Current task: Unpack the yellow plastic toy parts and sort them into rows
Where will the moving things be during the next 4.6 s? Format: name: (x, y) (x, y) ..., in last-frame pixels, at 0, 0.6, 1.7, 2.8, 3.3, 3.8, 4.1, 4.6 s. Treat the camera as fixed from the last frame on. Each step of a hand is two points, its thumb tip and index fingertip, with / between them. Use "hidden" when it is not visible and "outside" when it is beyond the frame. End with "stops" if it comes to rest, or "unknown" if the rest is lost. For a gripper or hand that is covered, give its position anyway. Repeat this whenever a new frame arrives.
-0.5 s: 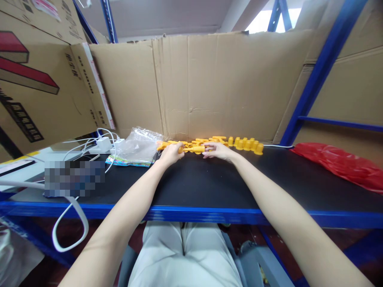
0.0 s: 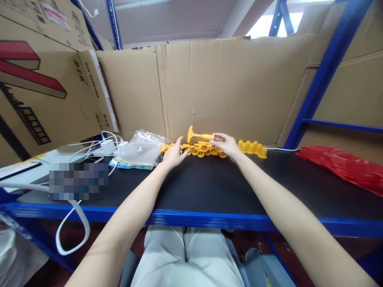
yellow plastic rod with flared end: (203, 136) (211, 139) hidden hidden hidden hidden hidden hidden
short yellow plastic spool-shaped part: (263, 152) (263, 152) (263, 152) (263, 152) (261, 151) (252, 156) (240, 159) (232, 160)
left hand: (187, 151)/(183, 139) (185, 154)/(184, 157) (176, 159)/(177, 154) (167, 153)/(169, 150) (165, 157)/(173, 148) (167, 155)/(172, 151) (166, 156)/(170, 152) (166, 154)/(168, 152)
right hand: (209, 142)/(210, 135) (211, 141)/(207, 137) (213, 142)/(213, 132) (262, 151)/(266, 142) (258, 155)/(260, 147) (247, 154)/(250, 150) (237, 155)/(241, 155) (222, 166)/(230, 161)

